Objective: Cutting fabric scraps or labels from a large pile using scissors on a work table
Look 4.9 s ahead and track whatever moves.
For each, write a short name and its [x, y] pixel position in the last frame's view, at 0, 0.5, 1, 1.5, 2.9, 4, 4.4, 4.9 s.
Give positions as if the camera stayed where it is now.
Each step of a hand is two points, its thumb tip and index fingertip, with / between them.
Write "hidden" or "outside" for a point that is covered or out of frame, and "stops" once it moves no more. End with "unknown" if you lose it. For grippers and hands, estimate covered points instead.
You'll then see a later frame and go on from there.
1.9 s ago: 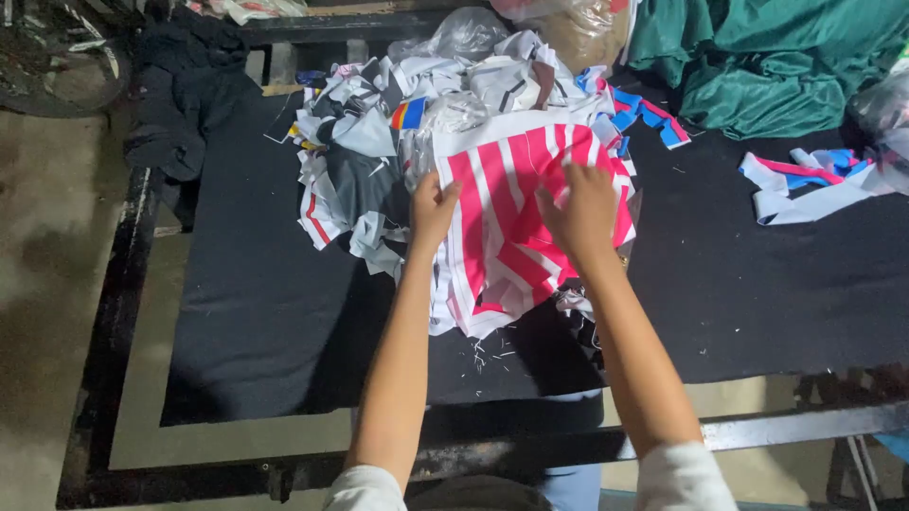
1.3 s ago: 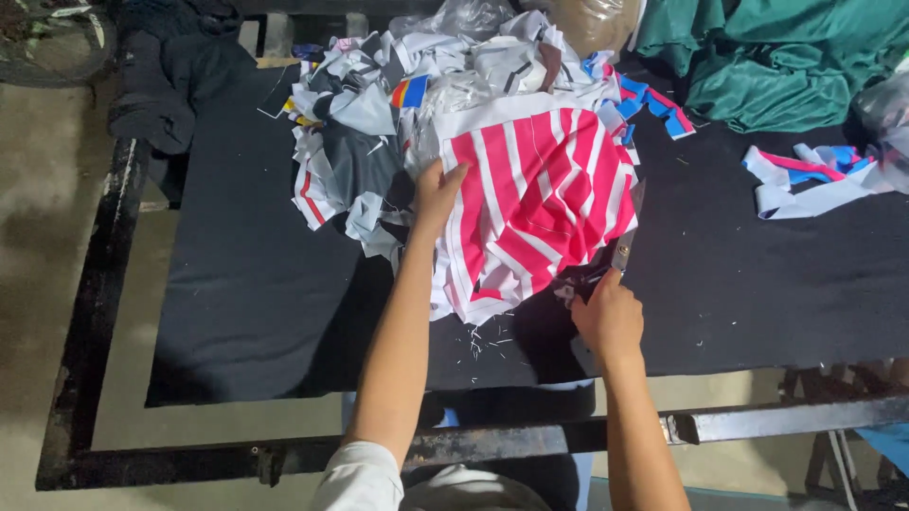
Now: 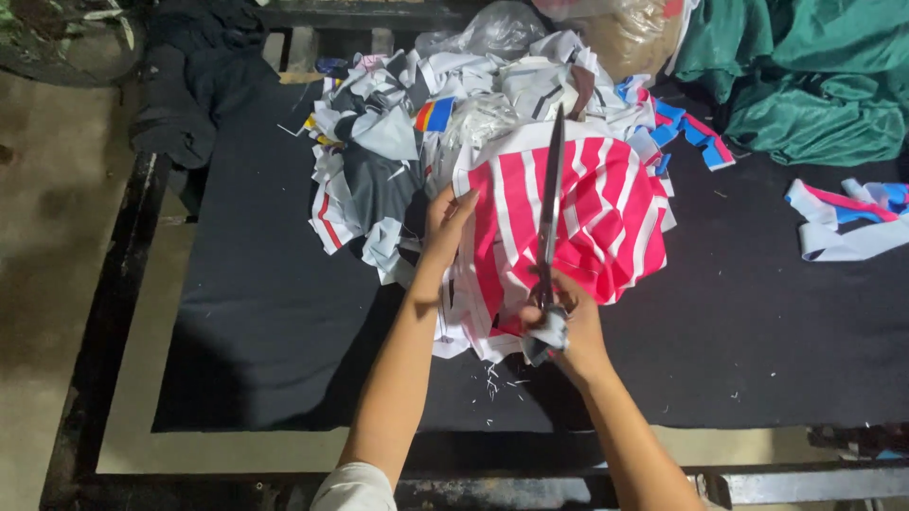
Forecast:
large scissors with cloth-wrapped handles: [547, 255] [545, 258] [530, 280] [538, 326] [503, 274] stops
left hand: [482, 191]/[479, 180] [482, 185]/[478, 175] [465, 177]/[462, 163] [459, 177]/[460, 161] [466, 170]/[456, 152] [476, 182]/[469, 169] stops
right hand: [515, 314]/[530, 272] [546, 309]/[532, 299] [548, 334]/[527, 323] [552, 391]/[536, 369] [494, 321]/[491, 309] [497, 325]/[495, 312] [496, 320]/[493, 304] [499, 312]/[492, 310]

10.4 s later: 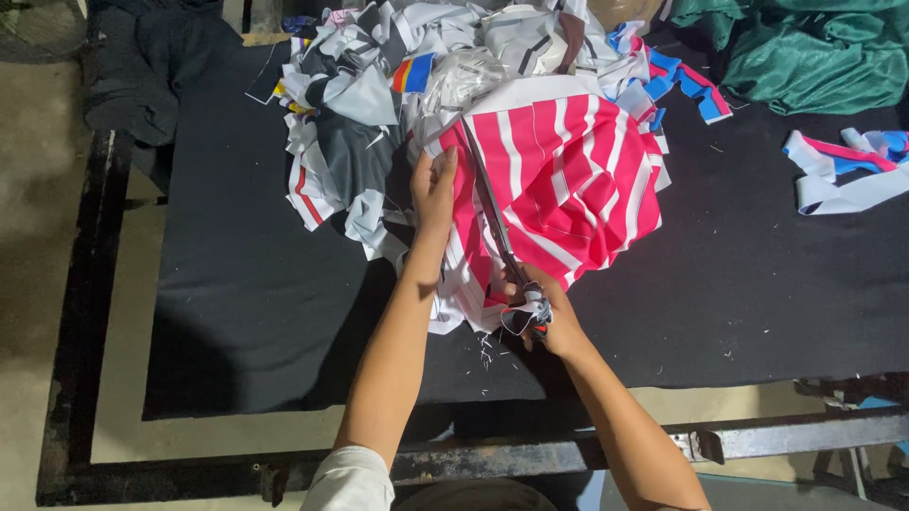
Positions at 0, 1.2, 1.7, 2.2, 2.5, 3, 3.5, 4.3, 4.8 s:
pink and white striped fabric: [547, 190] [546, 189] [545, 190] [545, 212] [548, 211] [545, 212] [555, 215] [534, 224] [561, 227]
large scissors with cloth-wrapped handles: [503, 243] [503, 244] [504, 247] [606, 297] [670, 250] [665, 249] [674, 268] stops
left hand: [454, 143]/[446, 130] [454, 150]/[446, 137] [451, 155]/[445, 142] [436, 156]/[444, 147] [469, 168]/[469, 166] [475, 182]/[468, 180] [499, 209]/[505, 191] [427, 179]/[425, 148] [466, 272]/[432, 267]
right hand: [500, 284]/[496, 285] [494, 284]/[496, 294] [500, 286]/[500, 290] [627, 366]/[632, 365] [653, 276]/[652, 274] [636, 291]/[654, 285] [545, 256]/[581, 181] [650, 167]/[640, 144] [655, 173]/[651, 173]

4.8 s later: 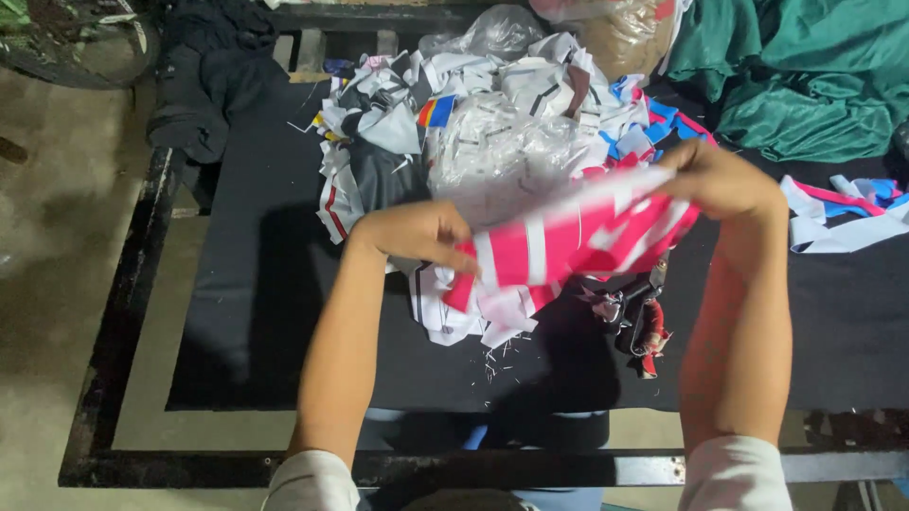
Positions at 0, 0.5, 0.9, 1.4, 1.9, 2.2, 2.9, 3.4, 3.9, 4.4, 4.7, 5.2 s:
pink and white striped fabric: [561, 238] [553, 212] [554, 226] [544, 215] [546, 222] [548, 226] [546, 229] [544, 228] [542, 227] [542, 231] [549, 232] [556, 230]
large scissors with cloth-wrapped handles: [653, 281] [653, 281] [653, 281] [653, 281] [653, 281] [653, 281] [653, 280] [651, 277] [648, 296] [649, 297] [568, 307] [517, 238]
left hand: [475, 274]/[444, 268] [479, 177]/[474, 199] [497, 213]/[497, 223] [474, 205]/[460, 191] [457, 208]/[455, 207] [476, 202]/[473, 203] [455, 204]/[446, 196] [467, 206]/[452, 195] [467, 208]/[453, 198] [465, 209]/[452, 199] [487, 197]/[487, 218] [461, 185]/[459, 197]
right hand: [646, 195]/[643, 196] [558, 191]/[573, 153] [515, 188]/[501, 179] [512, 180]/[519, 154] [564, 201]/[576, 176] [593, 216]/[609, 219] [640, 312]/[656, 305] [627, 299]/[650, 306] [631, 308]/[634, 303] [632, 308]/[642, 279] [600, 309]/[590, 285] [542, 325]/[525, 293]

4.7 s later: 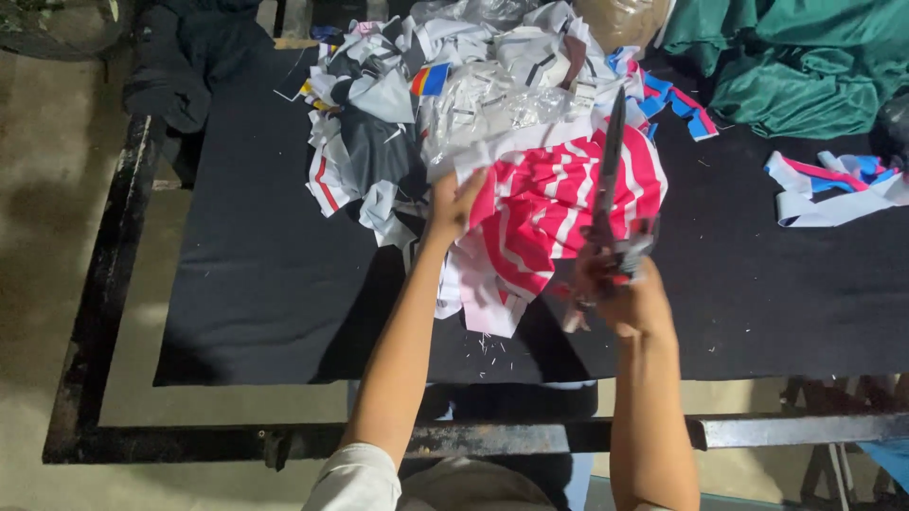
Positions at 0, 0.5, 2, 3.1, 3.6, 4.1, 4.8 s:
large scissors with cloth-wrapped handles: [604, 220] [541, 218] [504, 247] [491, 227] stops
left hand: [486, 166]/[485, 188] [458, 156]/[455, 170] [444, 148]/[463, 162] [446, 156]/[454, 154] stops
right hand: [602, 272]/[591, 251] [543, 291]/[524, 261] [518, 305]/[504, 301] [506, 275]/[482, 244] [497, 272]/[482, 250] stops

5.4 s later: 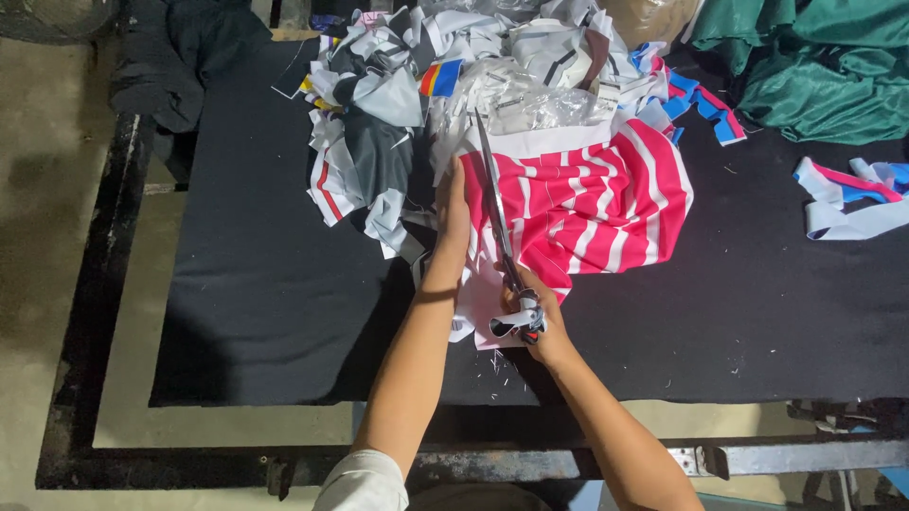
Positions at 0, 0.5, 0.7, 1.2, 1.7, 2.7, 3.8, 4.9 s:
left hand: [450, 163]/[463, 162] [455, 165]/[466, 162] [458, 164]/[466, 161] [457, 168]/[464, 166] [458, 166]/[466, 161] [456, 163]/[464, 157] [458, 171]/[468, 163] [473, 162]/[474, 158]
right hand: [513, 297]/[499, 269] [529, 295]/[496, 269] [536, 301]/[498, 270] [533, 296]/[499, 272] [514, 301]/[505, 275] [509, 300]/[503, 278] [504, 304]/[502, 278] [501, 299]/[498, 274]

